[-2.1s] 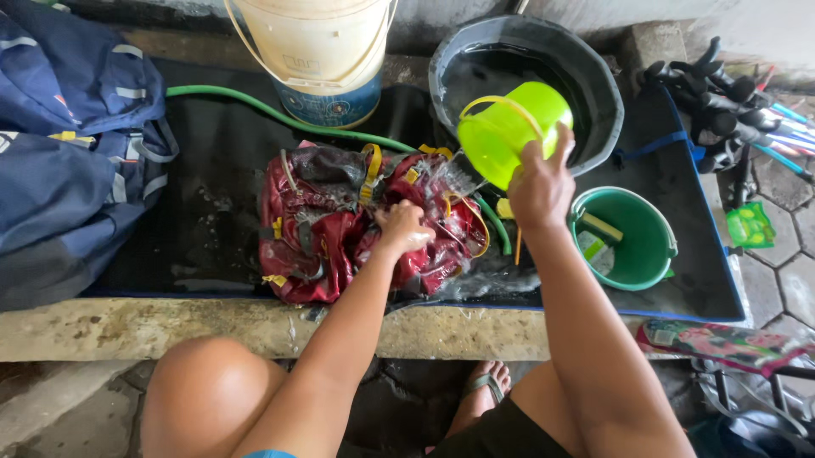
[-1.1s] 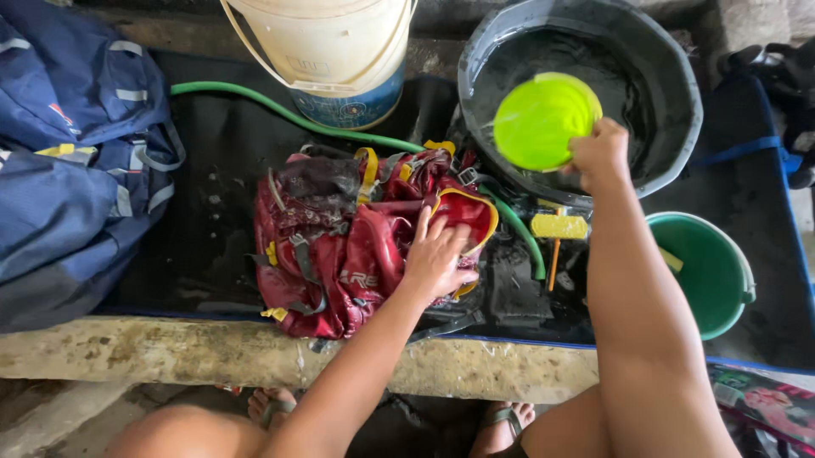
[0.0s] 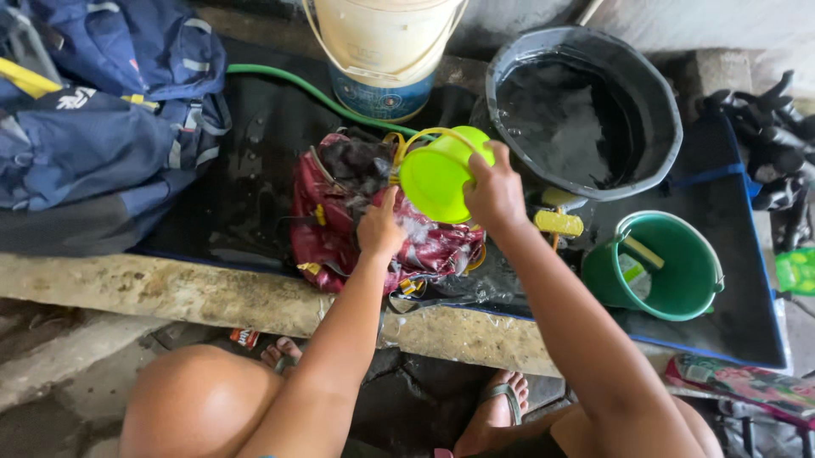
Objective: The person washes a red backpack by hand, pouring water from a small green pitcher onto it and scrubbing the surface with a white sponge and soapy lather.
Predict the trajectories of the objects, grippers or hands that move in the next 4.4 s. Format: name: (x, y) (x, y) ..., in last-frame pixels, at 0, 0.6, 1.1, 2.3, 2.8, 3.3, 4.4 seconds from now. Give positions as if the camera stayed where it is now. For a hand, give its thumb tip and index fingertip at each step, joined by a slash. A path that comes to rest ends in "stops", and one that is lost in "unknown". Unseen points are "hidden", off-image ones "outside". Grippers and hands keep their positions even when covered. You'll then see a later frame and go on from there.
red backpack: (379, 219) (372, 225) (398, 202) (412, 214) (408, 214) (407, 216) (402, 203)
small lime-green pitcher: (446, 174) (418, 169) (531, 234) (562, 278) (571, 276) (587, 241) (555, 116)
left hand: (402, 224)/(394, 187) (372, 244)/(315, 220) (372, 243)/(366, 221) (362, 151)/(328, 136) (409, 210)/(405, 198) (416, 168)/(418, 142) (353, 190)/(305, 192)
right hand: (473, 183)/(473, 166) (449, 189)/(450, 180) (566, 251)/(578, 233) (525, 212)/(550, 196) (575, 293)/(606, 283) (612, 275)/(622, 285) (583, 148)/(588, 127)

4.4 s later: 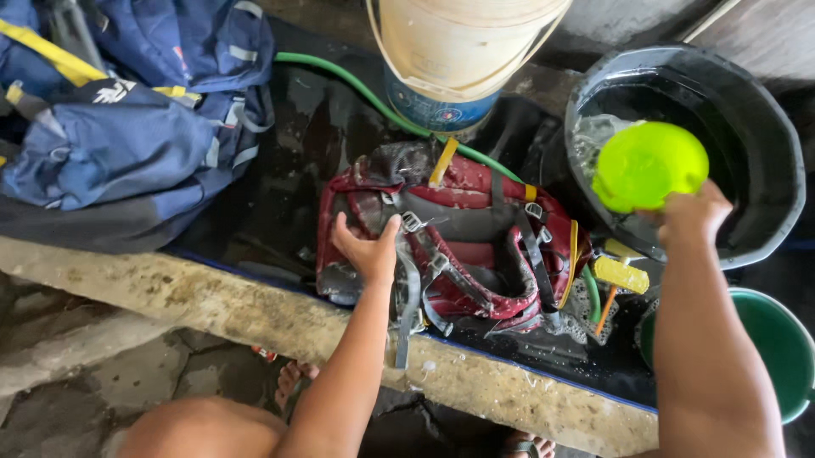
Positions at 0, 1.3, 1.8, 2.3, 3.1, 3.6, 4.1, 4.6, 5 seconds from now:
red backpack: (448, 235) (435, 239) (435, 239) (435, 239) (444, 252) (444, 236) (446, 235) (440, 247) (425, 251)
small lime-green pitcher: (649, 168) (474, 258) (525, 269) (583, 315) (643, 289) (672, 202) (632, 192) (562, 209) (492, 283)
left hand: (397, 220)/(345, 214) (369, 243)/(321, 235) (458, 271)/(404, 251) (485, 329)/(491, 281) (483, 204)/(482, 180) (475, 314)/(476, 309) (456, 221)/(451, 222) (460, 253)/(437, 243) (398, 295)/(391, 265)
right hand: (674, 206)/(684, 180) (500, 227)/(495, 211) (557, 255)/(559, 222) (607, 282)/(610, 275) (687, 262)/(688, 262) (698, 213)/(720, 176) (661, 210)/(672, 186) (619, 209)/(613, 164) (545, 256)/(527, 219)

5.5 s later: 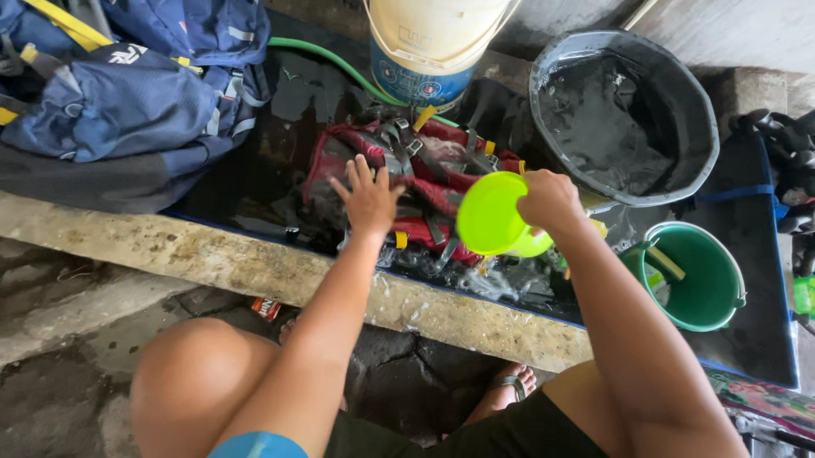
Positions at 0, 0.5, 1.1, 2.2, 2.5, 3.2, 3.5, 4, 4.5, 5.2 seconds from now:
red backpack: (414, 188) (414, 188) (408, 184) (427, 203) (430, 199) (431, 203) (432, 199) (421, 207) (430, 201) (434, 201)
small lime-green pitcher: (503, 215) (531, 231) (444, 236) (606, 188) (675, 146) (568, 160) (581, 115) (476, 113) (542, 103) (610, 112)
left hand: (402, 195)/(382, 171) (388, 217)/(321, 184) (370, 194)/(314, 215) (348, 180)/(311, 190) (386, 143)/(355, 132) (399, 147)/(372, 140) (406, 153)/(403, 134) (430, 147)/(423, 134) (432, 134)/(406, 148) (498, 271)/(487, 211)
right hand: (522, 199)/(520, 192) (554, 208)/(548, 200) (472, 205)/(478, 212) (655, 196)/(655, 190) (692, 177)/(717, 171) (582, 176)/(591, 174) (602, 133)/(613, 132) (515, 119)/(525, 108) (561, 120)/(570, 97) (633, 132)/(637, 118)

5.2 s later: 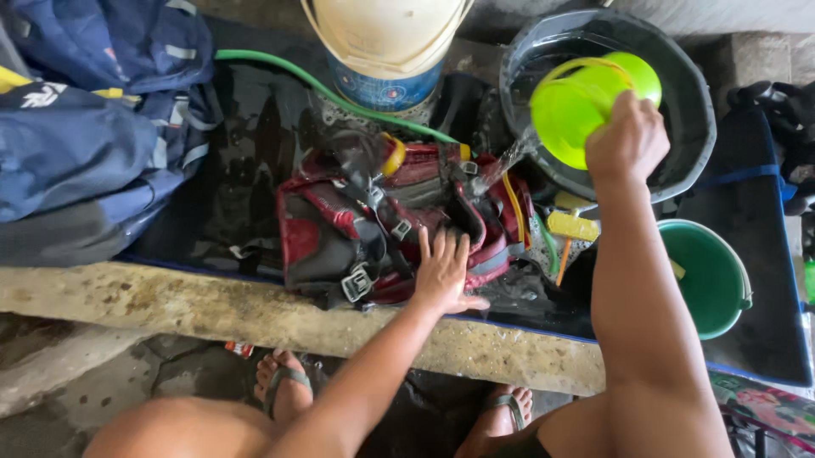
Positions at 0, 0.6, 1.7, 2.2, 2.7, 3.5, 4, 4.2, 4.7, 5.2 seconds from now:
red backpack: (405, 223) (406, 210) (391, 216) (391, 216) (393, 214) (402, 205) stops
small lime-green pitcher: (591, 111) (591, 166) (594, 182) (553, 258) (578, 275) (539, 252) (575, 240) (517, 232) (612, 118) (556, 149)
left hand: (480, 294)/(463, 230) (401, 198)/(401, 174) (467, 246)/(475, 230) (409, 252)/(405, 243) (408, 220)/(411, 218) (438, 241)/(419, 191) (377, 226)/(342, 203) (382, 231)/(353, 205) (359, 203)/(326, 184) (388, 204)/(348, 187)
right hand: (618, 132)/(622, 116) (601, 178)/(607, 169) (657, 172)/(651, 180) (588, 251)/(592, 257) (611, 281)/(613, 275) (562, 225)/(568, 210) (569, 213)/(588, 198) (514, 197)/(521, 196) (648, 135)/(676, 95) (570, 162)/(582, 136)

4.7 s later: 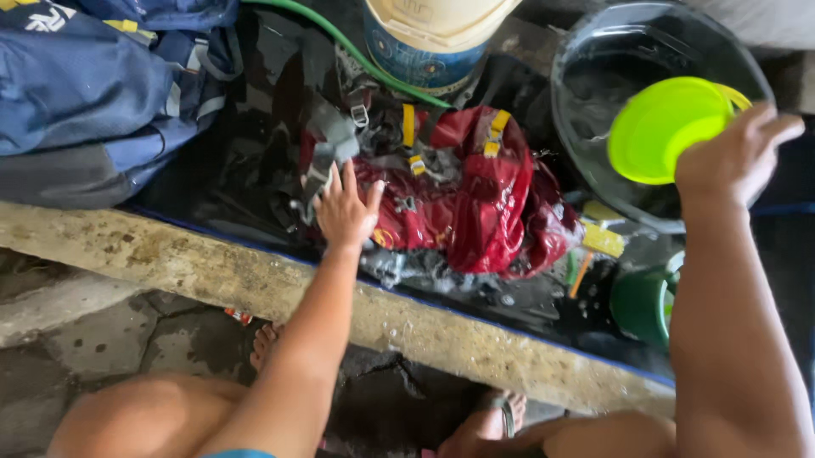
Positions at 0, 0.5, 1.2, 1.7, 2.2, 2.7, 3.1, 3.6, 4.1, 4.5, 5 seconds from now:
red backpack: (436, 193) (436, 193) (428, 183) (413, 193) (413, 193) (402, 194) (403, 195) (421, 190) (413, 194) (399, 192) (411, 198)
small lime-green pitcher: (671, 130) (597, 153) (511, 77) (514, 122) (501, 146) (580, 250) (587, 230) (637, 238) (632, 224) (646, 237) (672, 153)
left hand: (383, 185)/(350, 160) (412, 190)/(372, 165) (339, 126)/(323, 126) (351, 156)/(312, 134) (433, 254)/(430, 208) (375, 167)/(379, 156) (482, 263)/(476, 202) (436, 144)/(436, 111) (517, 277)/(555, 220) (516, 224)/(510, 219) (427, 194)/(421, 196)
right hand: (708, 155)/(751, 115) (610, 169)/(628, 143) (578, 79)/(570, 71) (544, 103)/(558, 81) (546, 146)/(552, 122) (603, 225)/(611, 199) (612, 219)/(622, 194) (670, 236)/(688, 213) (683, 234)/(700, 210) (695, 242)/(705, 218) (691, 181)/(718, 160)

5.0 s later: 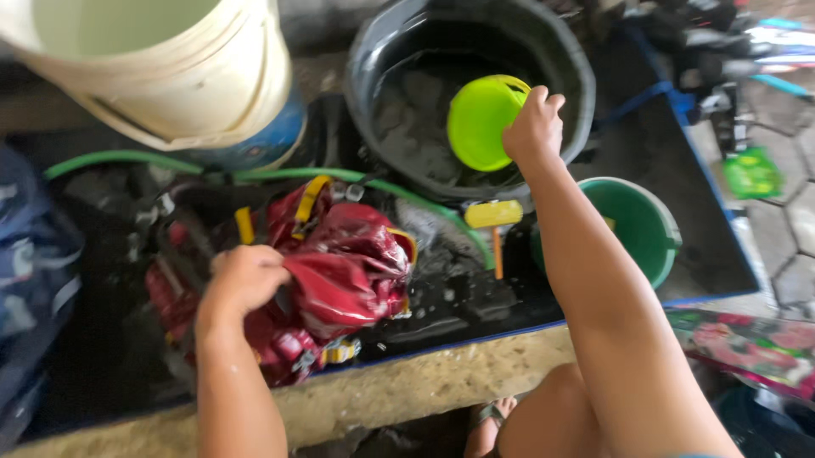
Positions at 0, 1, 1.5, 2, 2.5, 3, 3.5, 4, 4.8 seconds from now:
red backpack: (287, 282) (273, 290) (279, 298) (275, 288) (273, 295) (268, 296) (275, 284) (242, 315) (282, 319)
small lime-green pitcher: (490, 122) (397, 203) (492, 272) (458, 267) (420, 317) (466, 317) (462, 300) (470, 294) (470, 294)
left hand: (289, 279)/(283, 284) (352, 268)/(346, 250) (378, 350)/(359, 314) (251, 222)/(222, 222) (280, 335)/(251, 322) (293, 347)/(260, 353) (287, 328)/(271, 327) (200, 328)/(191, 345) (196, 350)/(166, 332)
right hand: (518, 139)/(530, 110) (459, 181)/(460, 168) (499, 245)/(507, 219) (494, 239)/(497, 220) (421, 269)/(429, 255) (459, 272)/(465, 257) (462, 265)/(462, 231) (366, 263)/(382, 260) (383, 284)/(394, 279)

